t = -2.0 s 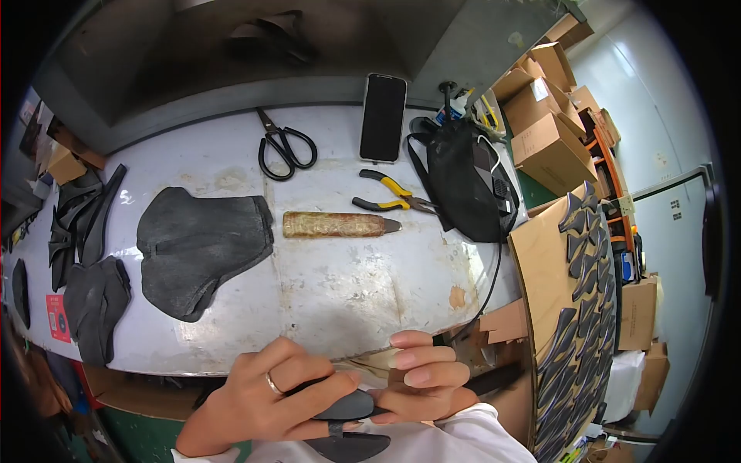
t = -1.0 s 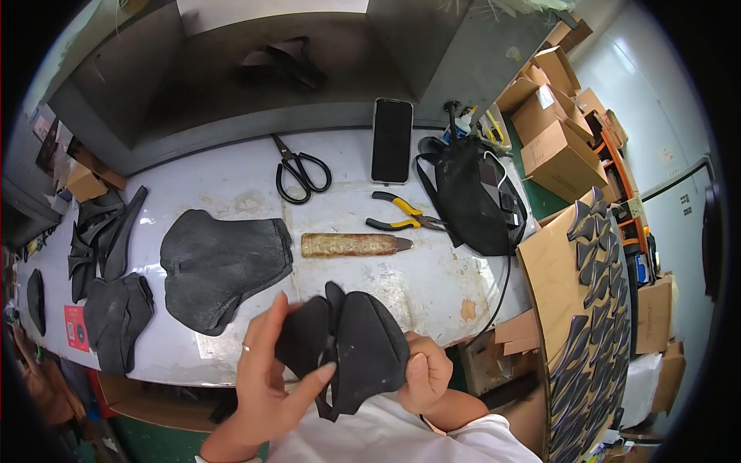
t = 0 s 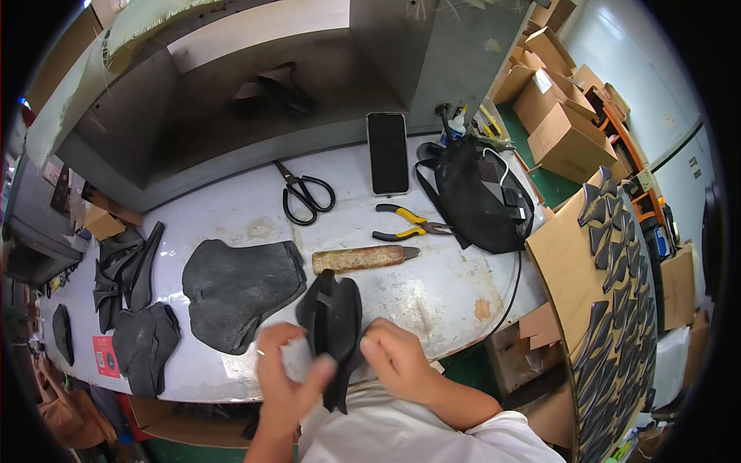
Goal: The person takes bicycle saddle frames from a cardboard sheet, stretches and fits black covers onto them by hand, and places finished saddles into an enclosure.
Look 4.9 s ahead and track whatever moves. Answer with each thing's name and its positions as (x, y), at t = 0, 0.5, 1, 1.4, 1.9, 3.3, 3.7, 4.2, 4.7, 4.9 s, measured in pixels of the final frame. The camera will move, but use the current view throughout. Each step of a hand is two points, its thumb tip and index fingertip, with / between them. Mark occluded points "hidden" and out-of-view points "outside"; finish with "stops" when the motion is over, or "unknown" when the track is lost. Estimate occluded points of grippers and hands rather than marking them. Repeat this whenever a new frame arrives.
black saddle cover with slot: (332, 330) (351, 370) (362, 333) (373, 344) (372, 349) (398, 418) (405, 408) (399, 399) (397, 395) (410, 383)
left hand: (335, 363)/(298, 333) (325, 368)/(308, 354) (356, 400)/(338, 380) (305, 404)/(278, 389) (289, 416)/(252, 357) (374, 417)/(394, 385) (370, 413)/(386, 377) (362, 412)/(374, 371) (363, 415)/(378, 377) (362, 419)/(371, 374)
right hand: (365, 342)/(369, 346) (375, 388)/(383, 387) (381, 368)/(384, 354) (390, 383)/(398, 372) (443, 342)/(400, 334) (395, 398)/(399, 386) (401, 389)/(401, 377) (380, 410)/(373, 390) (380, 399)/(379, 386) (396, 407)/(392, 383)

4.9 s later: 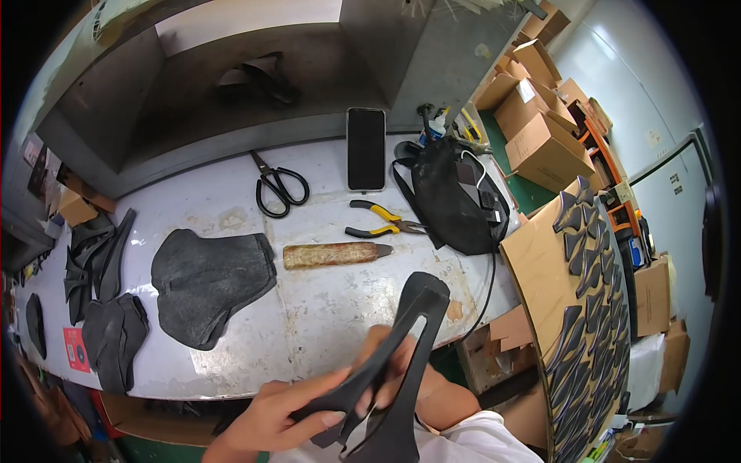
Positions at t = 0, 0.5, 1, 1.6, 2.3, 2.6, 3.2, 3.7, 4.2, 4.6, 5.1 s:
black saddle cover with slot: (384, 382) (381, 382) (383, 381) (354, 357) (330, 330) (303, 311) (278, 304) (314, 348) (339, 311) (261, 351) (263, 386)
left hand: (336, 419)/(344, 373) (330, 411)/(337, 373) (342, 415)/(345, 365) (322, 393)/(308, 341) (307, 371)/(283, 323) (280, 360)/(248, 315) (263, 348)/(232, 306) (296, 383)/(270, 316) (306, 363)/(266, 328) (288, 368)/(294, 341) (329, 389)/(312, 333)
right hand: (371, 407)/(366, 382) (349, 401)/(334, 389) (355, 408)/(347, 381) (331, 415)/(315, 343) (354, 397)/(331, 402) (336, 390)/(348, 422) (358, 456)/(320, 371) (404, 354)/(373, 333) (353, 397)/(385, 395) (323, 356)/(330, 346) (330, 362)/(335, 366)

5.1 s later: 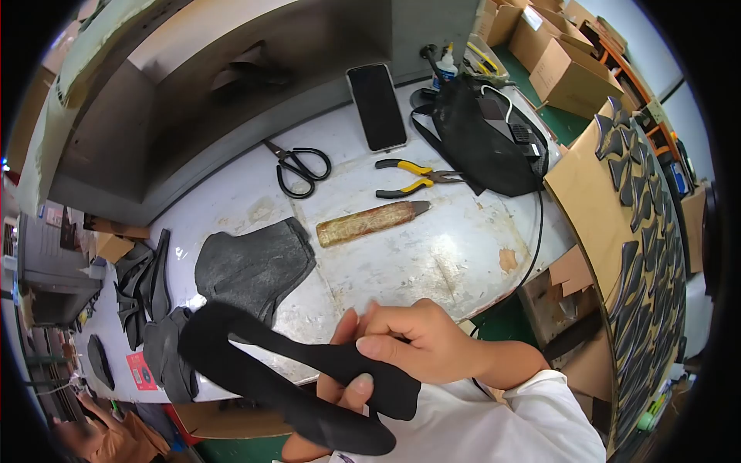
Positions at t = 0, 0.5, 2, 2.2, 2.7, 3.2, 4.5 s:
black saddle cover with slot: (299, 376) (313, 371) (304, 375) (306, 375) (306, 383) (288, 379) (352, 387)
left hand: (366, 372)/(349, 312) (376, 393)/(376, 341) (285, 306)/(327, 314) (261, 315)/(337, 327) (246, 322)/(323, 336) (234, 331)/(304, 330) (344, 354)/(343, 318)
right hand: (364, 344)/(372, 345) (363, 348)/(374, 355) (364, 339)/(379, 337) (358, 330)/(370, 329) (350, 333)/(360, 335) (339, 349)/(357, 348) (366, 311)/(369, 326)

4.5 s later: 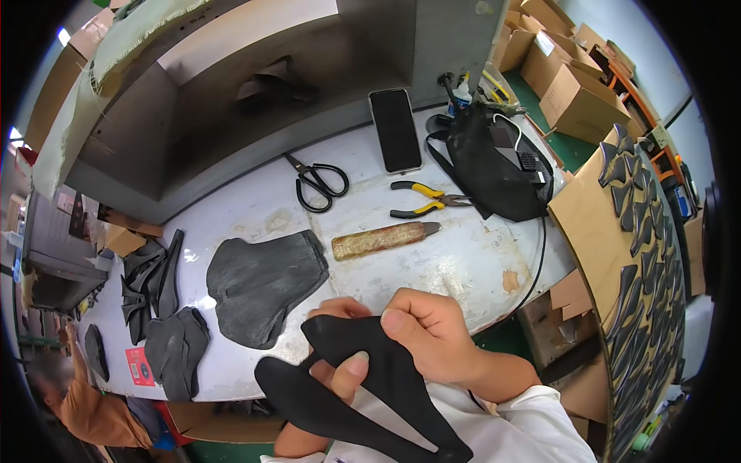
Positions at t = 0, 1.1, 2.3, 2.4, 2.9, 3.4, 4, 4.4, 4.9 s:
black saddle cover with slot: (365, 388) (351, 371) (278, 352) (269, 349) (311, 379) (391, 375) (391, 378) (401, 368) (199, 152)
left hand: (359, 356)/(358, 325) (294, 337)/(335, 319) (353, 364)/(344, 341) (349, 366)/(337, 339) (359, 362)/(339, 323) (345, 322)/(359, 340) (362, 324)/(366, 321) (352, 305)/(359, 304) (247, 154)/(235, 133)
right hand: (383, 316)/(384, 331) (386, 370)/(387, 393) (373, 363)/(384, 341) (375, 361)/(388, 333) (417, 314)/(425, 273) (375, 323)/(381, 294) (381, 325)/(396, 339) (401, 296)/(396, 320) (457, 282)/(442, 301)

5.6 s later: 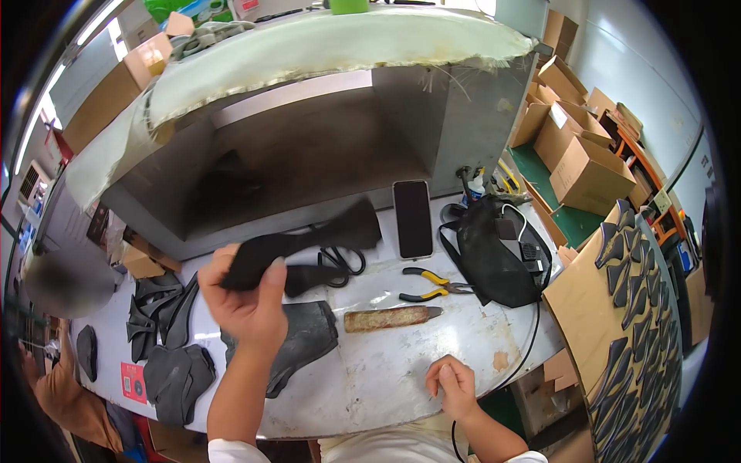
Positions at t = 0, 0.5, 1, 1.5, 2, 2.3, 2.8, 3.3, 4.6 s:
black saddle cover with slot: (299, 249) (363, 425) (366, 433) (377, 448) (387, 441) (373, 440) (358, 432) (346, 425) (354, 439)
left hand: (290, 264)/(261, 259) (372, 427)/(370, 411) (359, 429)/(359, 417) (354, 419)/(353, 406) (356, 403)/(357, 391) (353, 403)/(350, 392) (342, 390)/(341, 380) (313, 383)/(315, 374) (352, 407)/(353, 421)
right hand: (440, 370)/(430, 378) (365, 420)/(381, 407) (370, 404)/(376, 415) (371, 405)/(376, 415) (374, 412)/(381, 428) (370, 435)/(374, 439) (377, 448)/(388, 445) (391, 442)/(403, 443) (374, 399)/(366, 395)

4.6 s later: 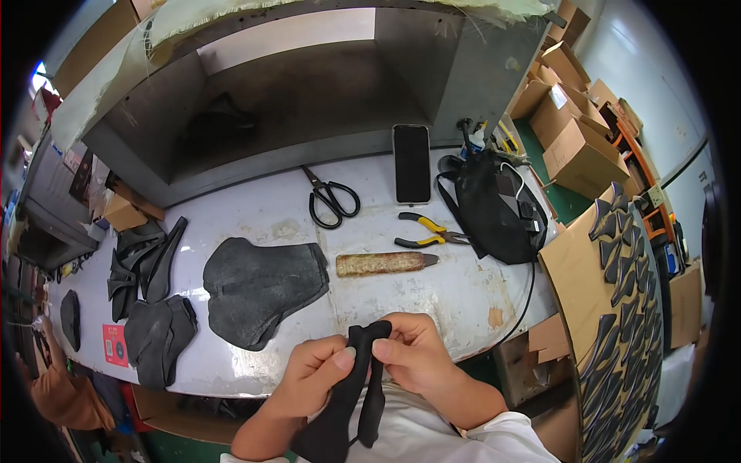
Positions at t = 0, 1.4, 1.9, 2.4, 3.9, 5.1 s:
black saddle cover with slot: (350, 394) (352, 327) (310, 374) (297, 391) (310, 359) (348, 353)
left hand: (351, 353)/(351, 371) (379, 387)/(384, 389) (355, 388)/(354, 368) (356, 401)/(343, 379) (336, 344)/(351, 346) (323, 347)/(313, 354)
right hand: (377, 343)/(368, 339) (381, 348)/(362, 320) (383, 356)/(391, 299) (377, 371)/(383, 371) (377, 361)/(367, 373) (414, 331)/(428, 314)

